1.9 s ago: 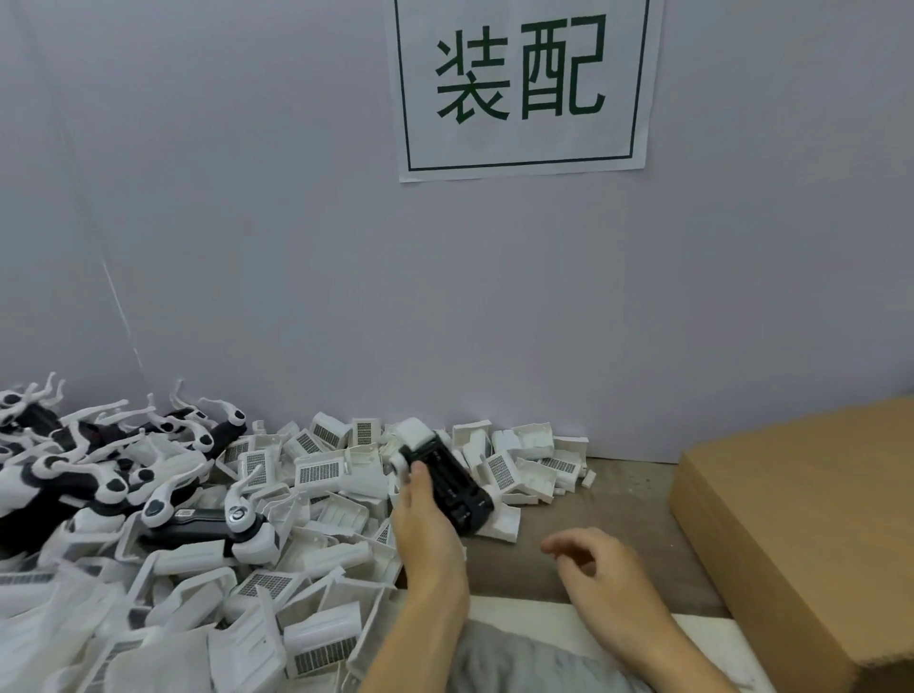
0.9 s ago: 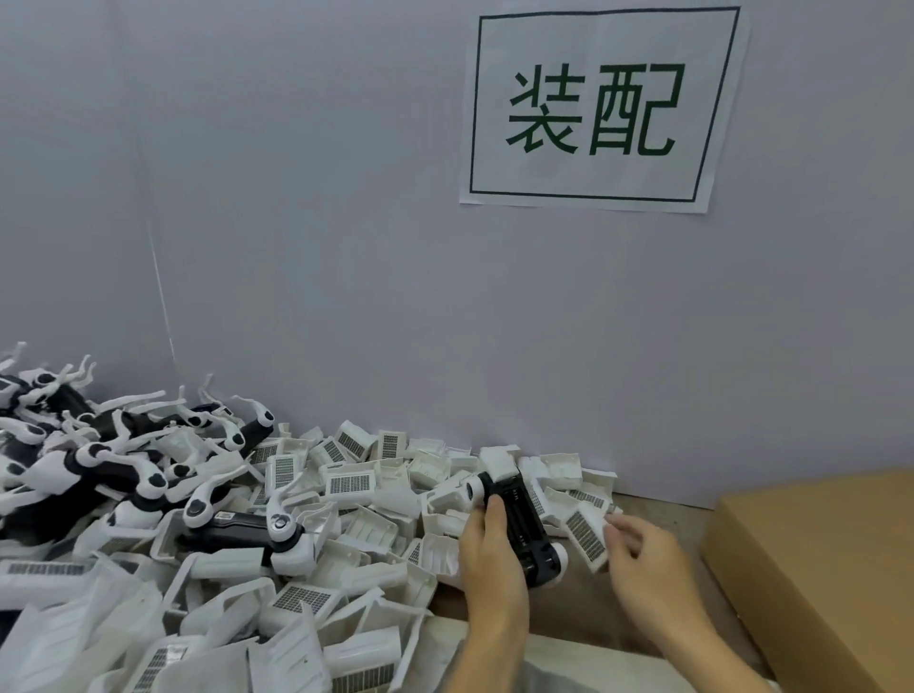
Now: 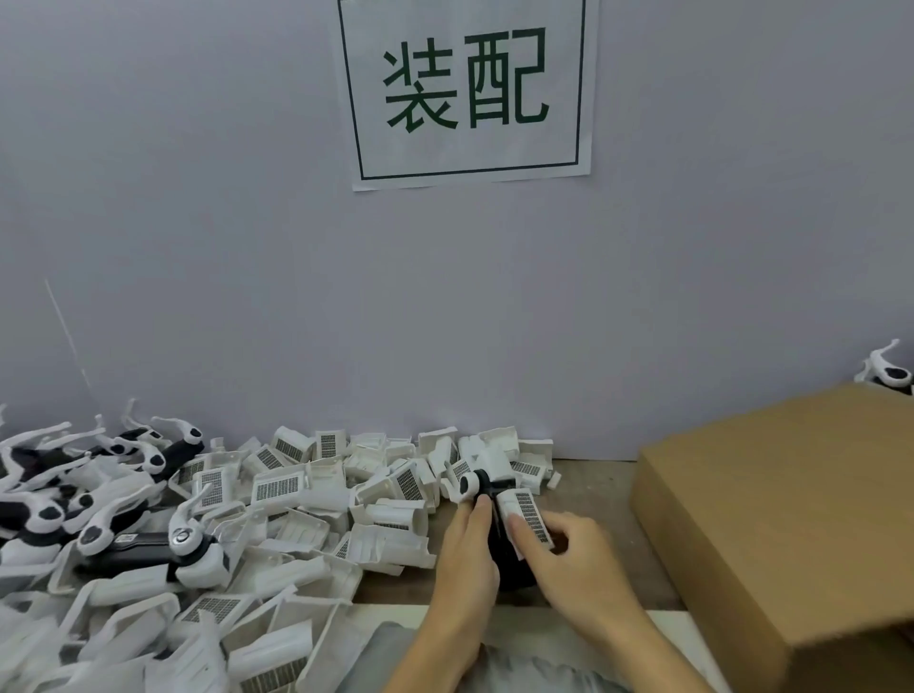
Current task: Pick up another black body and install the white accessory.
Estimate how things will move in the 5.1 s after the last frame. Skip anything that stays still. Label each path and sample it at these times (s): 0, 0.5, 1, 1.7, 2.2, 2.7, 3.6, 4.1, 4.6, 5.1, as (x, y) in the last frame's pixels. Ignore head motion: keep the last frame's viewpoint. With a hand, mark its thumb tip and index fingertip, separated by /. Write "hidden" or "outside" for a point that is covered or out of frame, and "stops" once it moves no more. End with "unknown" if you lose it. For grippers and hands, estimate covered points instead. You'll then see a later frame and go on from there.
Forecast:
black robot dog body with white legs: (506, 532) (510, 532) (502, 530) (515, 538) (518, 541) (514, 529) (513, 510) (490, 498) (553, 492) (511, 520)
white cover with grid pattern: (524, 520) (524, 514) (511, 522) (514, 525) (516, 534) (512, 519) (510, 499) (486, 489) (552, 476) hidden
left hand: (483, 498)/(500, 491) (503, 497)/(522, 487) (506, 498)/(515, 488) (503, 495)/(526, 499) (499, 500)/(529, 518) (511, 507)/(527, 501) (516, 513)/(524, 507) (480, 485)/(503, 490) (482, 497)/(502, 505) (482, 494)/(480, 472)
right hand: (508, 511)/(518, 559) (510, 506)/(523, 554) (493, 520)/(510, 551) (514, 497)/(496, 514) (519, 498)/(497, 528) (520, 501)/(493, 529) (522, 503)/(508, 497) (489, 520)/(497, 497) (573, 489)/(564, 488) (548, 519)/(527, 547)

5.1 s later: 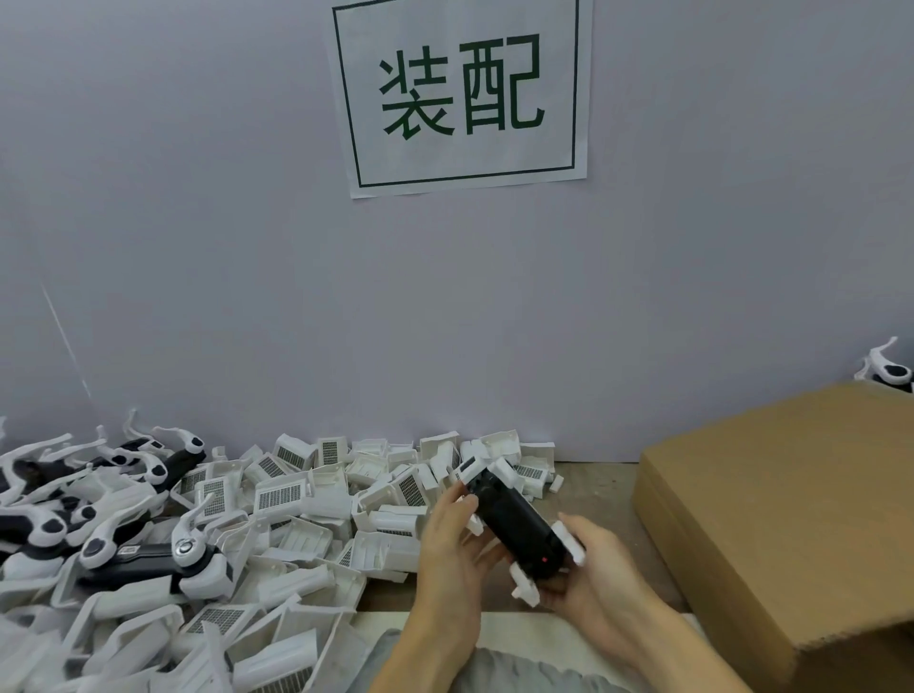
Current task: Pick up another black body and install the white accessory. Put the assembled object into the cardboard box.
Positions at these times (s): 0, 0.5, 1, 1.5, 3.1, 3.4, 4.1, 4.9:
black robot dog body with white legs: (514, 524) (520, 528) (492, 559) (782, 292) hidden hidden hidden hidden
black robot dog body with white legs: (146, 564) (146, 564) (146, 564) hidden hidden (196, 495) (504, 515) (520, 512)
left hand: (485, 500)/(483, 477) (499, 499)/(483, 478) (440, 492)/(477, 514) (447, 508)/(491, 535) unknown
right hand: (551, 522)/(531, 551) (540, 512)/(513, 524) (501, 580)/(492, 577) (800, 290)/(772, 297) (549, 564)/(524, 559) (551, 566)/(523, 557) (540, 529)/(516, 535) (505, 554)/(540, 521)

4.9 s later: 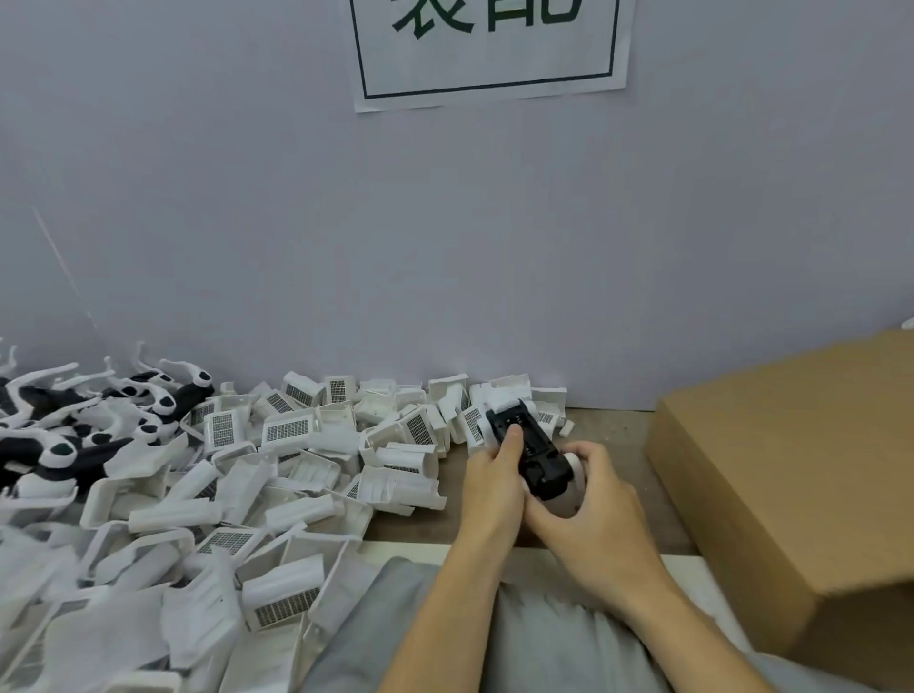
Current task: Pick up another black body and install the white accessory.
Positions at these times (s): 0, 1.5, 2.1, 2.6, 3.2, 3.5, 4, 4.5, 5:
black robot dog body with white legs: (531, 451) (595, 469) (599, 468) (492, 448) (510, 441) (534, 447) (536, 450) (545, 449) (560, 452)
left hand: (519, 426)/(544, 447) (569, 488)/(604, 463) (574, 487)/(596, 467) (463, 415)/(500, 431) (490, 425)/(516, 430) (515, 425)/(540, 428) (516, 429)/(543, 429) (525, 428)/(547, 419) (549, 431)/(563, 429)
right hand: (513, 493)/(551, 462) (580, 438)/(593, 447) (585, 430)/(596, 442) (587, 453)/(578, 434) (537, 468)/(517, 474) (536, 471)/(520, 479) (539, 483)/(526, 486) (541, 487)/(523, 482) (552, 498)/(539, 482)

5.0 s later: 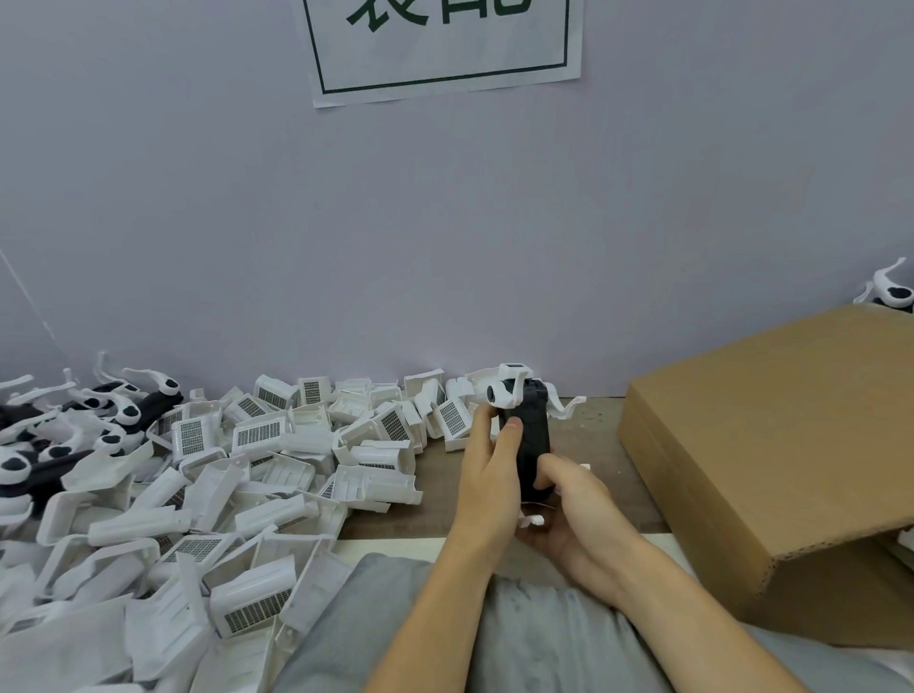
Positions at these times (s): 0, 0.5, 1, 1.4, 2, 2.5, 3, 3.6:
black robot dog body with white legs: (527, 437) (522, 437) (511, 435) (516, 438) (512, 439) (511, 440) stops
left hand: (519, 419)/(532, 416) (509, 423)/(525, 417) (492, 422)/(516, 417) (499, 427)/(520, 418) (497, 425)/(518, 423) (495, 426)/(516, 428) (493, 426)/(515, 427) (484, 432)/(517, 435)

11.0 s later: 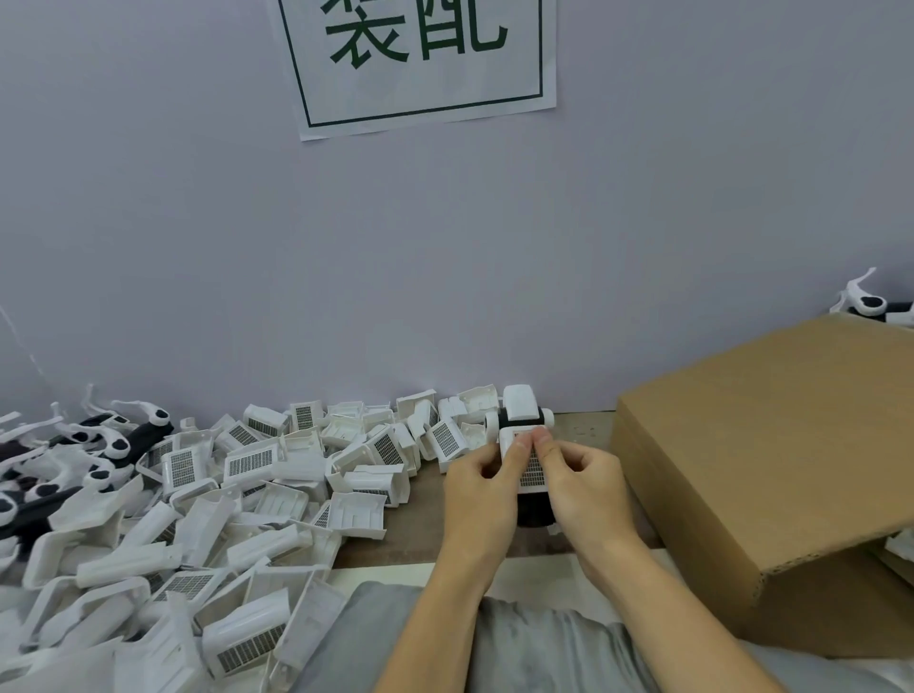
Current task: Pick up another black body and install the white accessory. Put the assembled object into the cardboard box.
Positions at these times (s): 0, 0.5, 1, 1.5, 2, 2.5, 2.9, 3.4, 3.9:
black robot dog body with white legs: (528, 464) (533, 460) (525, 435) (494, 489) (891, 149) hidden hidden hidden hidden
white cover with grid pattern: (527, 459) (532, 454) (525, 422) (510, 471) hidden hidden hidden hidden hidden
black robot dog body with white legs: (140, 442) (140, 442) (140, 442) (140, 442) (140, 442) (140, 442) (121, 437) (145, 388) (369, 354)
right hand: (532, 426)/(509, 451) (542, 420)/(528, 435) (522, 448)/(533, 420) (513, 504)/(504, 507) (901, 176)/(844, 184) (567, 402)/(542, 399) (495, 509)/(471, 503) (493, 504)/(469, 496) (494, 484)/(477, 493)

